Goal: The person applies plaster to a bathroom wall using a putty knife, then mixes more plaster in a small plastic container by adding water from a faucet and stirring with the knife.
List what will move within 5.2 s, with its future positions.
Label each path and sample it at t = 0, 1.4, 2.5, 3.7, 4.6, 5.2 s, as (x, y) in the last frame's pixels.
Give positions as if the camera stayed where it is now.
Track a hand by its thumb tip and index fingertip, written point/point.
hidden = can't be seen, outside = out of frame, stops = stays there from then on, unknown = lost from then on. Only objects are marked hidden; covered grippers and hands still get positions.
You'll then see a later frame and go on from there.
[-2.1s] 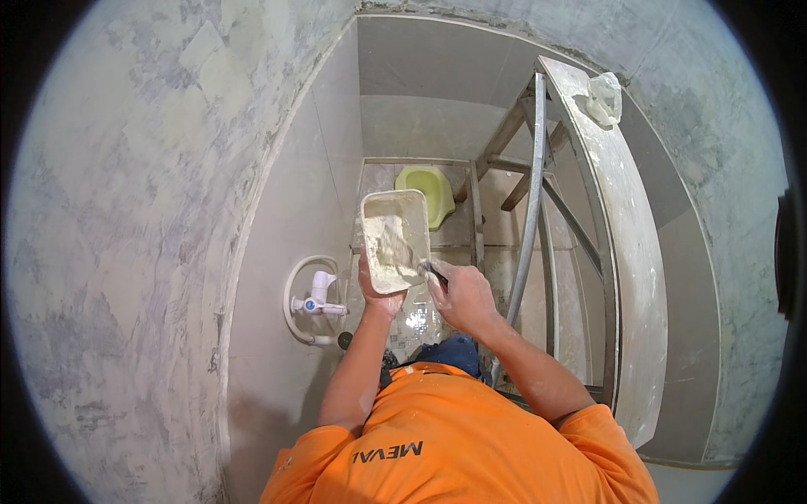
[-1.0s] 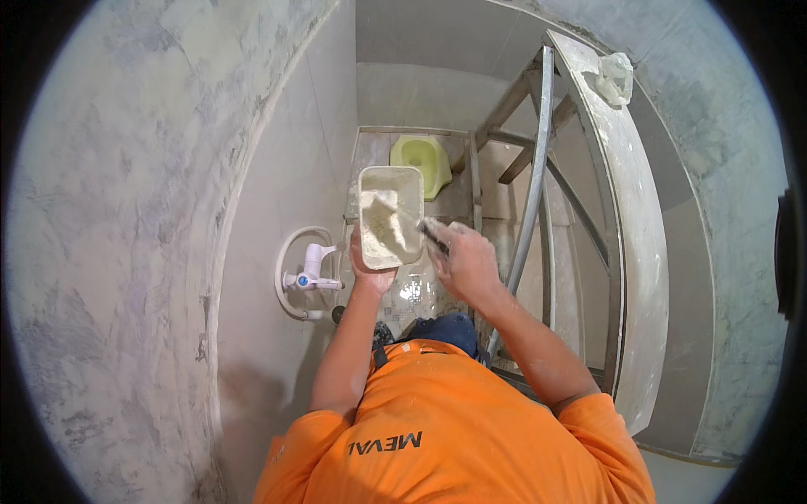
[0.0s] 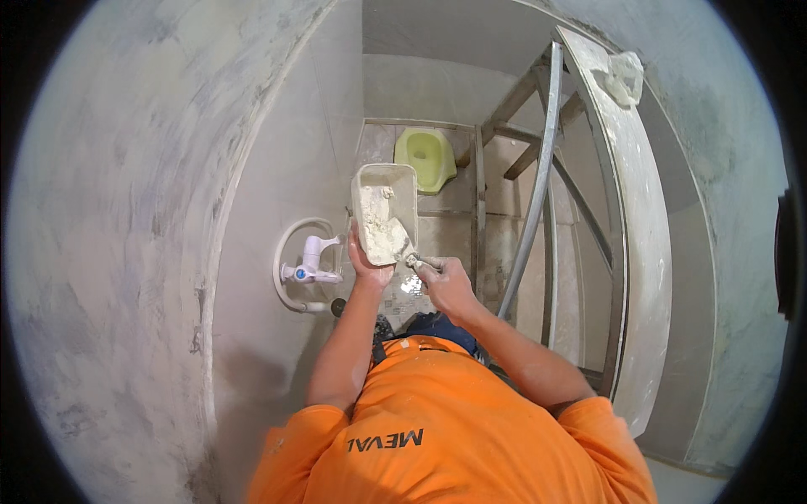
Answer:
small white plastic plaster container: (385, 214) (383, 208) (351, 280) (348, 269) (415, 223) (433, 203)
putty knife with black handle: (410, 257) (403, 245) (373, 304) (371, 297) (445, 233) (482, 195)
left hand: (354, 224)/(379, 211) (348, 222)/(372, 208) (333, 279)/(345, 265) (330, 279)/(344, 262) (381, 233)/(403, 220) (390, 206)/(417, 194)
right hand: (423, 266)/(418, 268) (420, 274)/(418, 250) (349, 280)/(343, 268) (346, 266)/(340, 255) (457, 247)/(456, 227) (501, 222)/(498, 197)

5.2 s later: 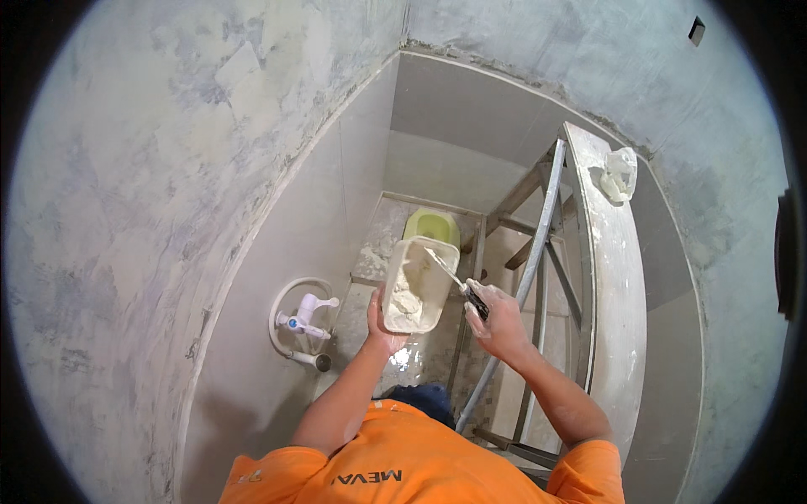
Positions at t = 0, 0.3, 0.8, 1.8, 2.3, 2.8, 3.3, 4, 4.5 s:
small white plastic plaster container: (419, 285) (411, 293) (413, 283) (410, 276) (397, 270) (411, 282) (414, 281) (400, 278) (401, 278)
putty knife with black handle: (459, 283) (443, 304) (437, 311) (429, 321) (434, 313) (430, 319) (439, 295) (439, 301) (435, 306)
left hand: (380, 282)/(406, 274) (372, 289)/(399, 287) (375, 286)/(400, 282) (373, 284)/(400, 276) (361, 282)/(387, 268) (373, 286)/(400, 280) (374, 291)/(401, 282) (355, 287)/(383, 274) (358, 285)/(386, 275)
right hand: (472, 309)/(473, 287) (453, 336)/(456, 314) (447, 334)/(452, 323) (443, 326)/(433, 330) (447, 333)/(450, 333) (443, 326)/(433, 335) (453, 324)/(458, 304) (455, 322)/(457, 309) (452, 325)/(454, 320)

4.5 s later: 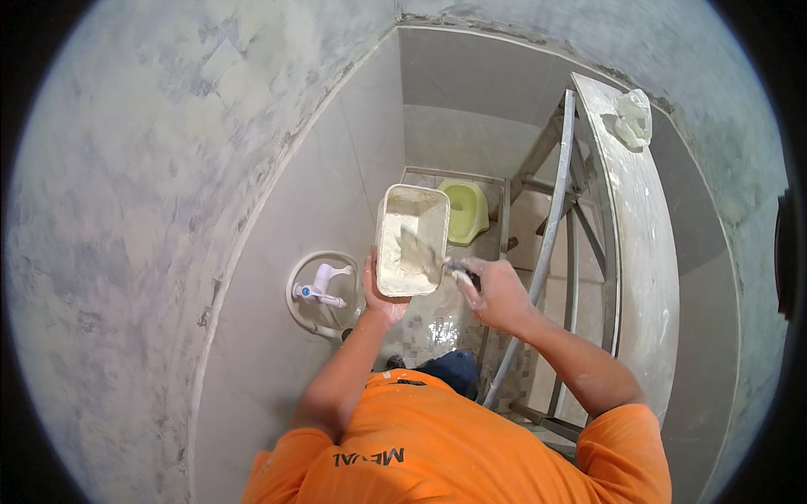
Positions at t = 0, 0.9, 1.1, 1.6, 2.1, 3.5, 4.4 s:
small white plastic plaster container: (412, 239) (419, 246) (428, 249) (422, 252) (398, 249) (426, 242) (430, 248)
putty knife with black handle: (444, 263) (440, 267) (447, 262) (448, 272) (450, 269) (464, 246) (464, 245)
left hand: (369, 250)/(397, 238) (377, 259)/(404, 246) (384, 260)/(412, 247) (392, 274)/(421, 260) (368, 269)/(391, 248) (388, 254)/(416, 240) (388, 251)/(415, 242)
right hand: (462, 282)/(466, 277) (458, 278)/(455, 272) (460, 275)/(459, 273) (460, 282)/(461, 280) (469, 286)/(474, 281) (486, 269)/(486, 252) (484, 279)/(481, 252)

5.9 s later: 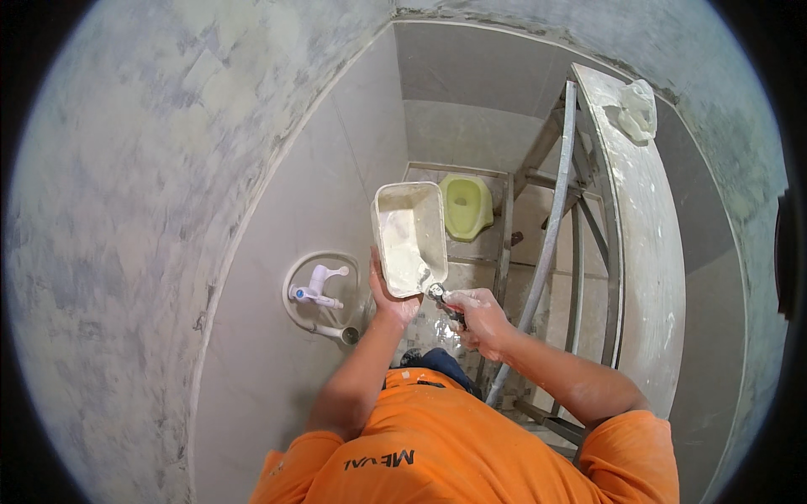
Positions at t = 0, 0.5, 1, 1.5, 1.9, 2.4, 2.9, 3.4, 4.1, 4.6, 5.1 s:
small white plastic plaster container: (410, 238) (424, 240) (407, 233) (411, 234) (415, 238) (409, 239) (401, 241) (405, 239) (409, 239) (409, 240) (384, 227)
putty knife with black handle: (434, 290) (449, 260) (452, 243) (450, 257) (448, 266) (447, 258) (443, 274) (446, 266) (448, 257) (448, 249) (426, 265)
left hand: (372, 247)/(398, 235) (383, 246)/(413, 233) (379, 247)/(403, 229) (379, 247)/(403, 232) (377, 249)/(405, 236) (374, 252)/(399, 234) (366, 252)/(392, 235) (369, 251)/(397, 234) (372, 252)/(400, 235) (369, 252)/(396, 235) (351, 252)/(375, 230)
right hand: (448, 299)/(450, 313) (463, 274)/(460, 280) (472, 274)/(471, 252) (467, 276)/(471, 271) (466, 279)/(469, 277) (464, 278)/(466, 270) (462, 281)/(467, 282) (456, 282)/(459, 288) (458, 278)/(458, 278) (461, 268)/(462, 261) (453, 305)/(441, 270)

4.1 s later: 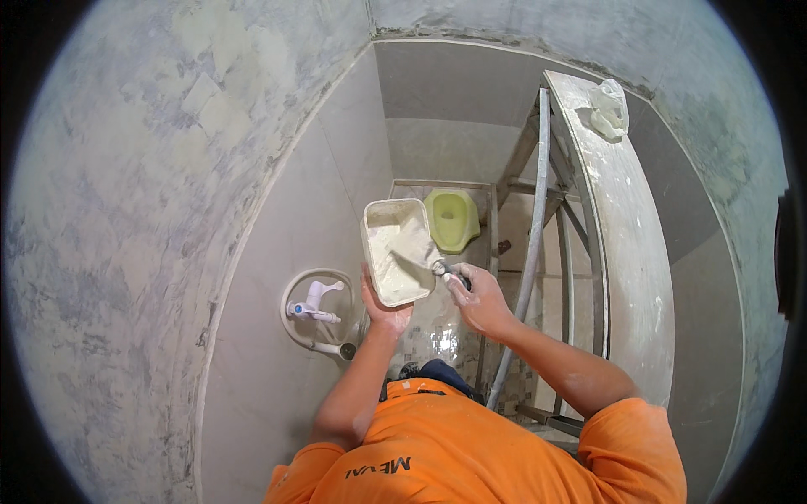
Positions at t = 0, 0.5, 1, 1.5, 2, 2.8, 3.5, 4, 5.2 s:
small white plastic plaster container: (398, 251) (398, 252) (374, 241) (373, 219) (319, 223) (401, 220) (377, 227) (400, 234) (416, 238)
putty knife with black handle: (436, 265) (436, 256) (416, 273) (421, 281) (415, 291) (463, 249) (447, 233) (424, 290) (446, 237)
left hand: (364, 266)/(389, 248) (361, 266)/(385, 248) (344, 266)/(366, 245) (342, 245)/(359, 220) (305, 251)/(314, 229) (361, 243)/(389, 220) (332, 243)/(360, 227) (357, 248)/(386, 238) (373, 248)/(403, 239)
right hand: (447, 283)/(448, 284) (449, 273)/(449, 267) (444, 309)/(430, 276) (448, 319)/(433, 288) (450, 323)/(431, 297) (480, 249)/(480, 262) (467, 262)/(461, 233) (441, 300)/(430, 298) (468, 272)/(461, 241)

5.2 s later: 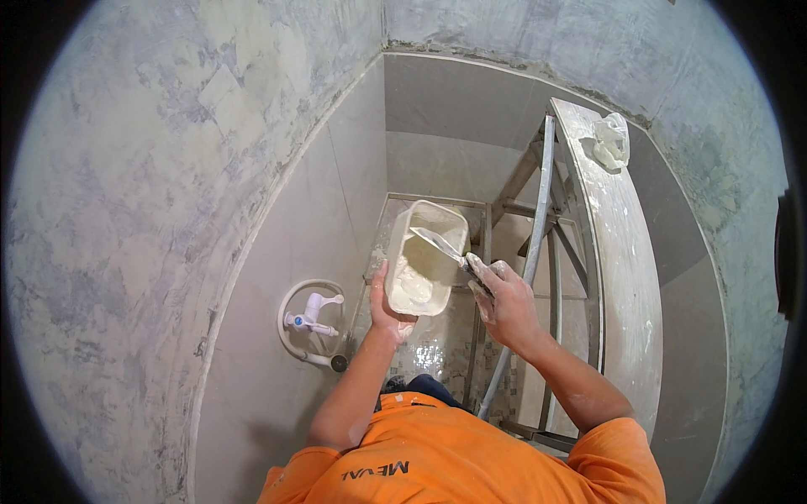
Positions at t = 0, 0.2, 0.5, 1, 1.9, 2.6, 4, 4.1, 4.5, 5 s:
small white plastic plaster container: (425, 257) (428, 255) (440, 264) (428, 261) (415, 248) (447, 240) outside outside hidden hidden
putty knife with black handle: (459, 258) (447, 291) (468, 267) (463, 267) (445, 289) (482, 254) outside outside hidden hidden
left hand: (382, 264)/(411, 257) (387, 263)/(417, 259) (399, 266)/(426, 265) (386, 270)/(415, 264) (375, 265)/(405, 256) (400, 254)/(436, 248) outside outside outside unknown
right hand: (478, 293)/(473, 263) (467, 318)/(460, 291) (481, 300)/(477, 271) (483, 298)/(478, 272) (466, 309)/(460, 292) (501, 274)/(496, 262) outside unknown

